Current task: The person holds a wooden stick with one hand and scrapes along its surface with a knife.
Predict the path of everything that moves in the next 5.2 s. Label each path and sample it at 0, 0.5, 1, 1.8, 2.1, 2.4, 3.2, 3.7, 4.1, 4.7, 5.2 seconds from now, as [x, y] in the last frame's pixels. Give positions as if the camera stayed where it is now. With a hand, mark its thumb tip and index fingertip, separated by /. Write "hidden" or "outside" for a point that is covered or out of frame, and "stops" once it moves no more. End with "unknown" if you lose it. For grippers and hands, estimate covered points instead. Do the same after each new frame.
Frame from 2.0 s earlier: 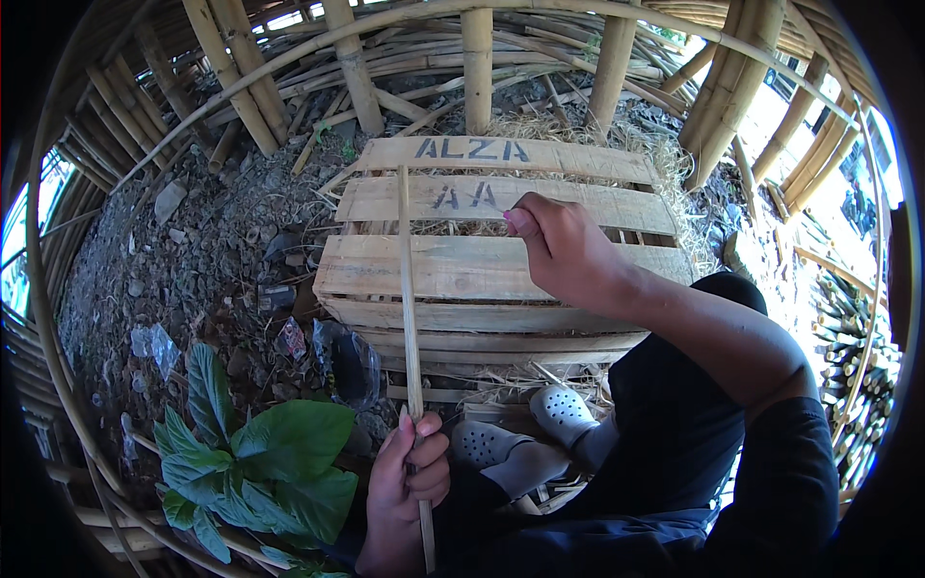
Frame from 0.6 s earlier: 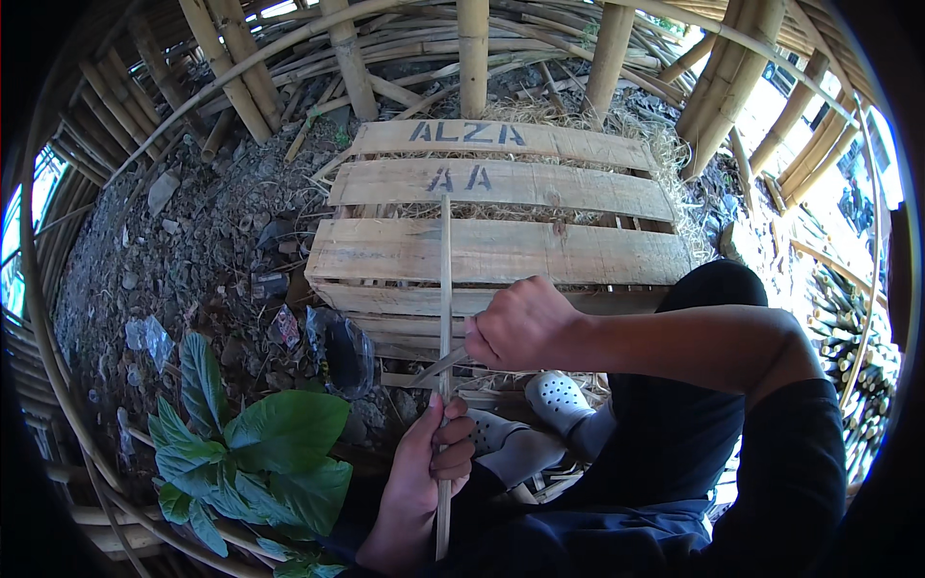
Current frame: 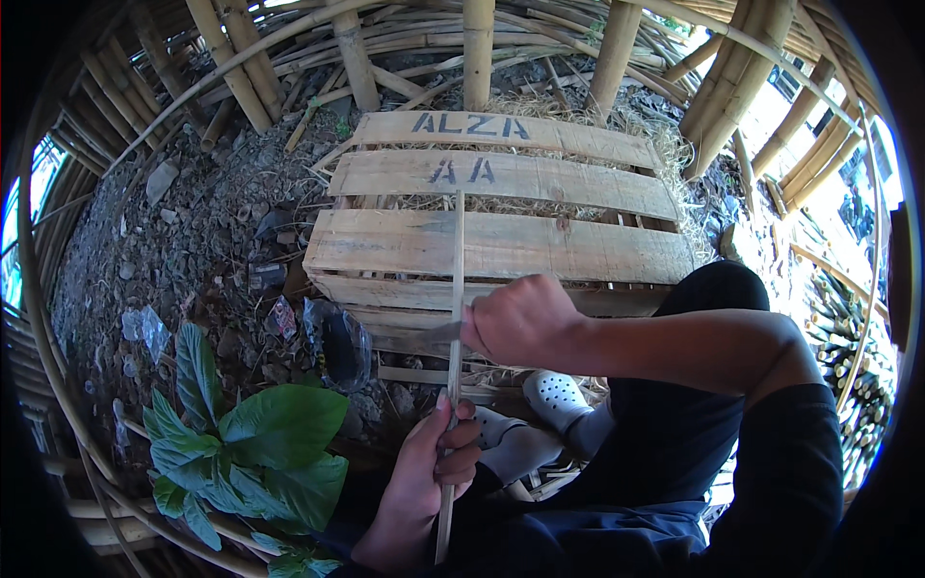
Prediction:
knife with pink handle: [465, 329] [467, 329] [468, 368] [461, 346] [463, 347] [469, 337] [493, 224] [469, 308] [467, 331] [474, 295] [485, 248]
left hand: [437, 402]/[462, 415] [439, 403]/[463, 418] [431, 401]/[448, 414] [439, 403]/[454, 418] [442, 403]/[458, 419] [438, 406]/[453, 424] [437, 410]/[453, 430] [428, 406]/[444, 428] unknown
right hand: [461, 341]/[498, 345] [468, 322]/[510, 335] [471, 334]/[510, 346] [471, 314]/[512, 328] [472, 307]/[514, 321] [478, 294]/[521, 310] [487, 234]/[523, 256] [475, 279]/[512, 290] [474, 291]/[516, 300] [483, 277]/[512, 285] [482, 260]/[520, 280]

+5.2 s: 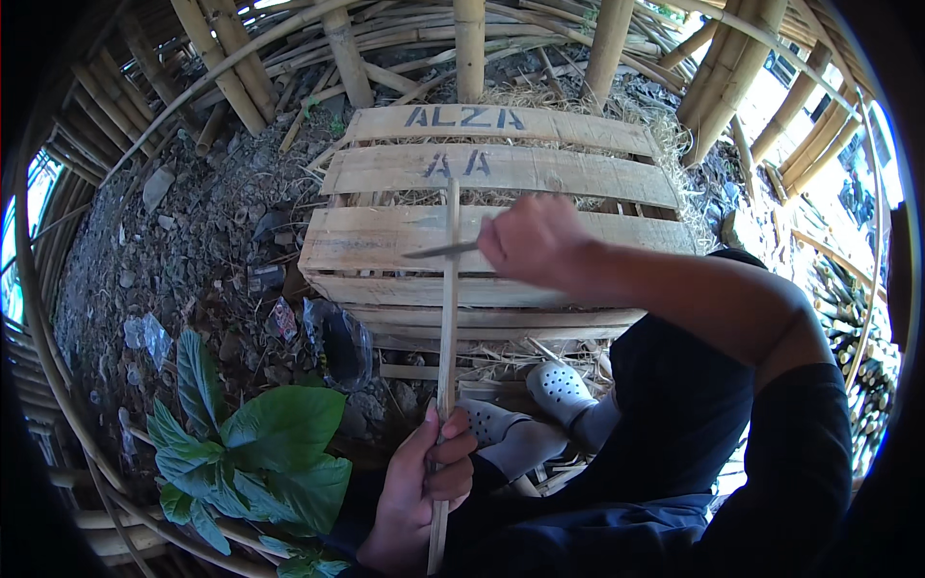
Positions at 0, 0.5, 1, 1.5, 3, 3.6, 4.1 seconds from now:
flat bamboo stick: [448, 364] [446, 369] [453, 368] [449, 374] [458, 363] [418, 368] [392, 372]
knife with pink handle: [480, 244] [466, 291] [496, 210] [466, 278] [454, 294] [519, 207] [526, 203]
left hand: [429, 411]/[443, 435] [427, 410]/[439, 437] [430, 411]/[440, 440] [434, 412]/[444, 440] [445, 405]/[463, 428] [408, 391]/[417, 407] [380, 389]/[391, 404]
right hand: [477, 256]/[516, 275] [475, 262]/[510, 274] [484, 220]/[521, 240] [477, 238]/[515, 255] [435, 313]/[481, 323] [519, 207]/[530, 208] [538, 210]/[541, 200]

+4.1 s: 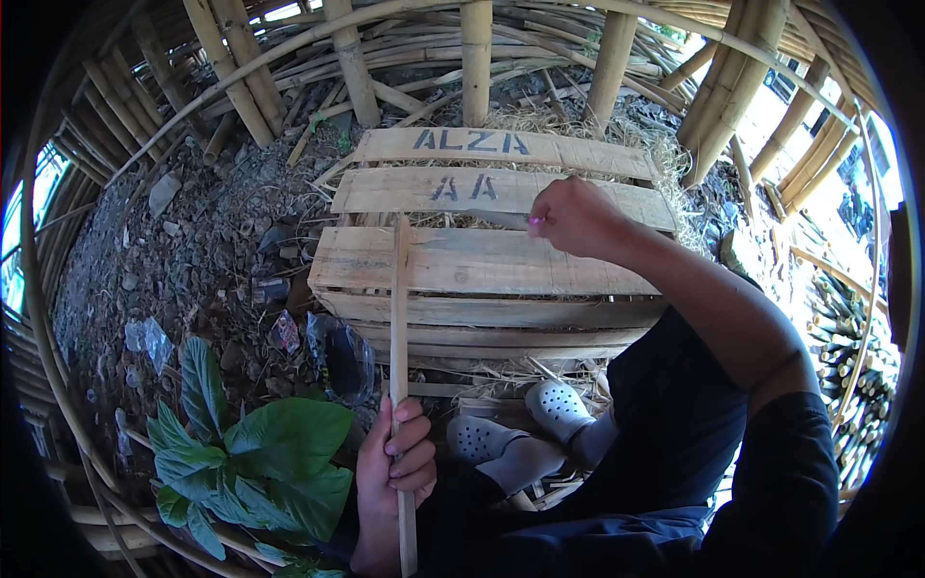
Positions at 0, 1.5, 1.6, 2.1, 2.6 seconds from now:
flat bamboo stick: [399, 384] [418, 385] [420, 385] hidden hidden
knife with pink handle: [532, 223] [512, 204] [551, 191] [589, 178] [501, 237]
left hand: [386, 401]/[397, 416] [400, 401]/[412, 421] [404, 401]/[416, 421] unknown
right hand: [544, 230]/[547, 220] [519, 200]/[526, 201] [548, 198]/[555, 189] [585, 186]/[592, 175] [510, 227]/[509, 217]

